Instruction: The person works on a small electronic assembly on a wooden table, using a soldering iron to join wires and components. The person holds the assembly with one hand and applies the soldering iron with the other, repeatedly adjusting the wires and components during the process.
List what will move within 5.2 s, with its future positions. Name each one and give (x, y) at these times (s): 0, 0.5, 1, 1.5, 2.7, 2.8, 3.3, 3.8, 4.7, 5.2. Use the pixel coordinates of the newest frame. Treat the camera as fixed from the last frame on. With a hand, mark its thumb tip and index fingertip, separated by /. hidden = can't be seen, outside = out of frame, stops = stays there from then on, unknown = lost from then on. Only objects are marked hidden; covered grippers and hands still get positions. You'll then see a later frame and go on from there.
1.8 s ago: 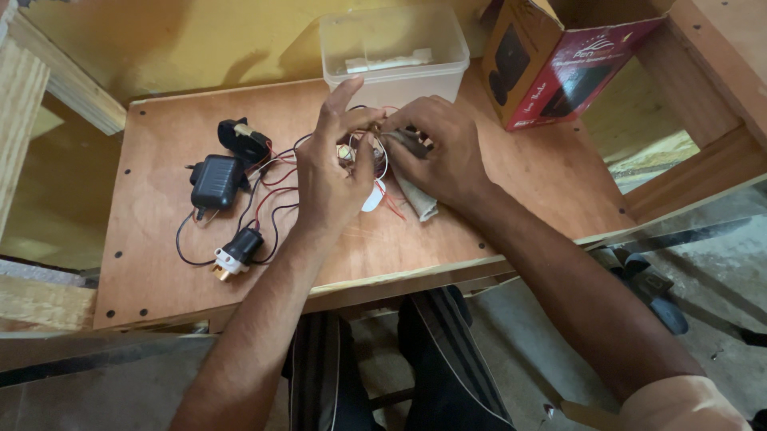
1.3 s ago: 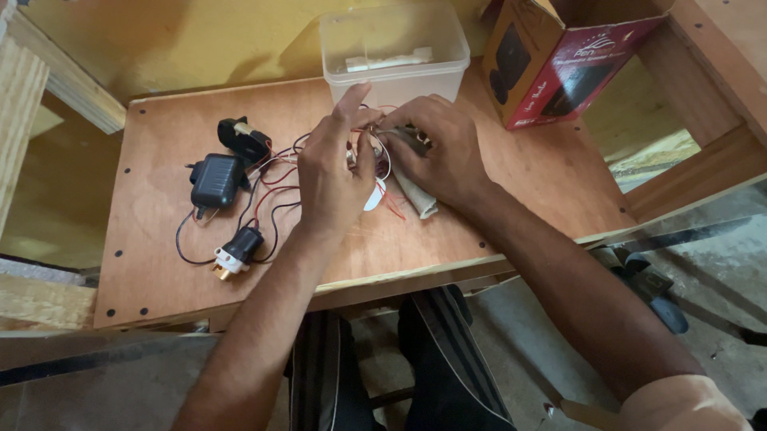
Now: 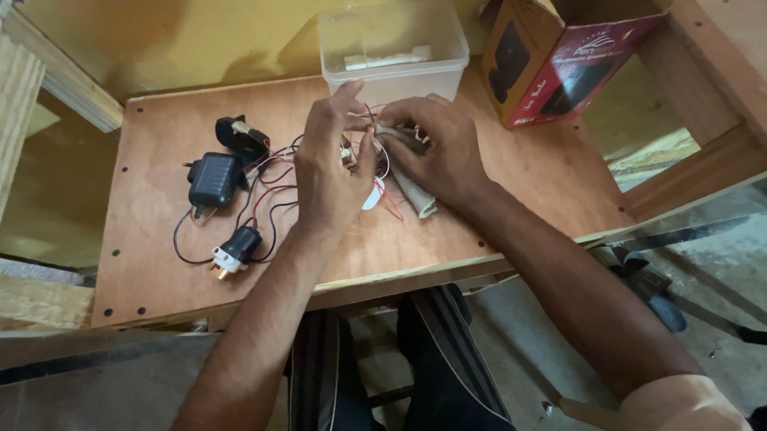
left hand: (369, 135)/(357, 84) (371, 132)/(356, 87) (367, 133)/(364, 114) (368, 137)/(370, 120) (368, 137)/(366, 92) (371, 136)/(365, 91) (369, 137)/(358, 87) (367, 136)/(365, 93) (373, 137)/(364, 86) (368, 137)/(360, 96)

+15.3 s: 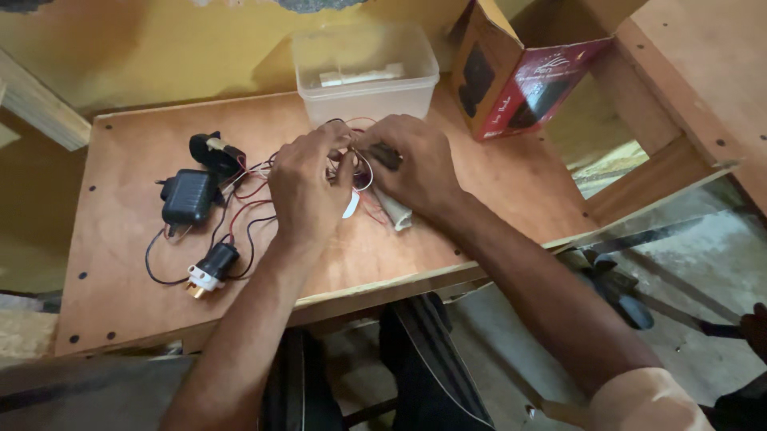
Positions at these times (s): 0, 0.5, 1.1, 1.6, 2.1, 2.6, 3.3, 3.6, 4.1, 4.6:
left hand: (352, 157)/(346, 131) (345, 146)/(338, 128) (345, 148)/(333, 118) (348, 152)/(342, 121) (349, 154)/(342, 122) (348, 154)/(341, 122) (343, 157)/(333, 124) (338, 151)/(326, 127) (356, 143)/(349, 111) (351, 145)/(344, 105)
right hand: (363, 155)/(363, 143) (368, 147)/(367, 133) (365, 148)/(362, 132) (362, 149)/(362, 137) (363, 152)/(364, 139) (363, 153)/(362, 141) (358, 165)/(348, 144) (352, 153)/(346, 135) (368, 147)/(365, 132) (365, 148)/(360, 128)

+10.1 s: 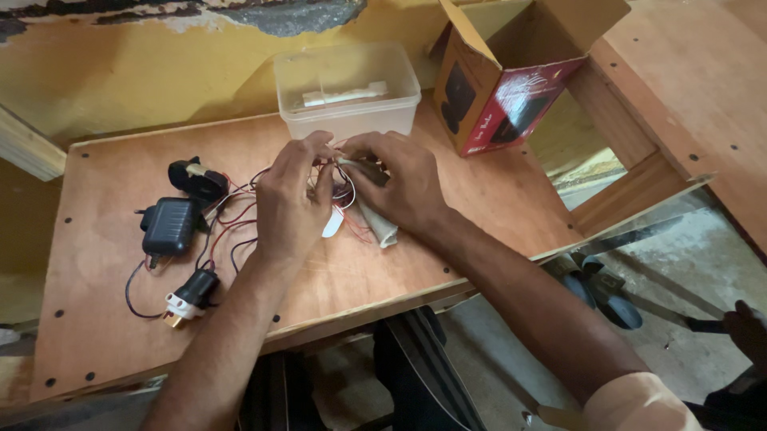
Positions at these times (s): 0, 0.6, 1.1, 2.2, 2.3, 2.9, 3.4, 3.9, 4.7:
grey folded sandpaper sheet: (372, 211) (372, 211) (374, 211) (377, 193) (376, 191) (383, 155) (381, 157) (386, 149) (397, 163)
small brass pin: (333, 159) (333, 162) (335, 161) (334, 162) (335, 163) (333, 159) (337, 157) (315, 89) (314, 118)
left hand: (330, 165)/(328, 134) (332, 165)/(328, 133) (332, 169)/(329, 131) (333, 166)/(338, 154) (336, 164)/(335, 156) (337, 168)/(335, 144) (338, 164)/(338, 144) (308, 96)/(317, 73) (275, 191)/(288, 171)
right hand: (346, 169)/(349, 148) (346, 170)/(349, 151) (347, 165)/(352, 149) (371, 143)/(371, 119) (376, 137)/(383, 116) (395, 136)/(396, 83) (392, 141)/(384, 119) (406, 128)/(418, 96) (409, 125)/(413, 129)

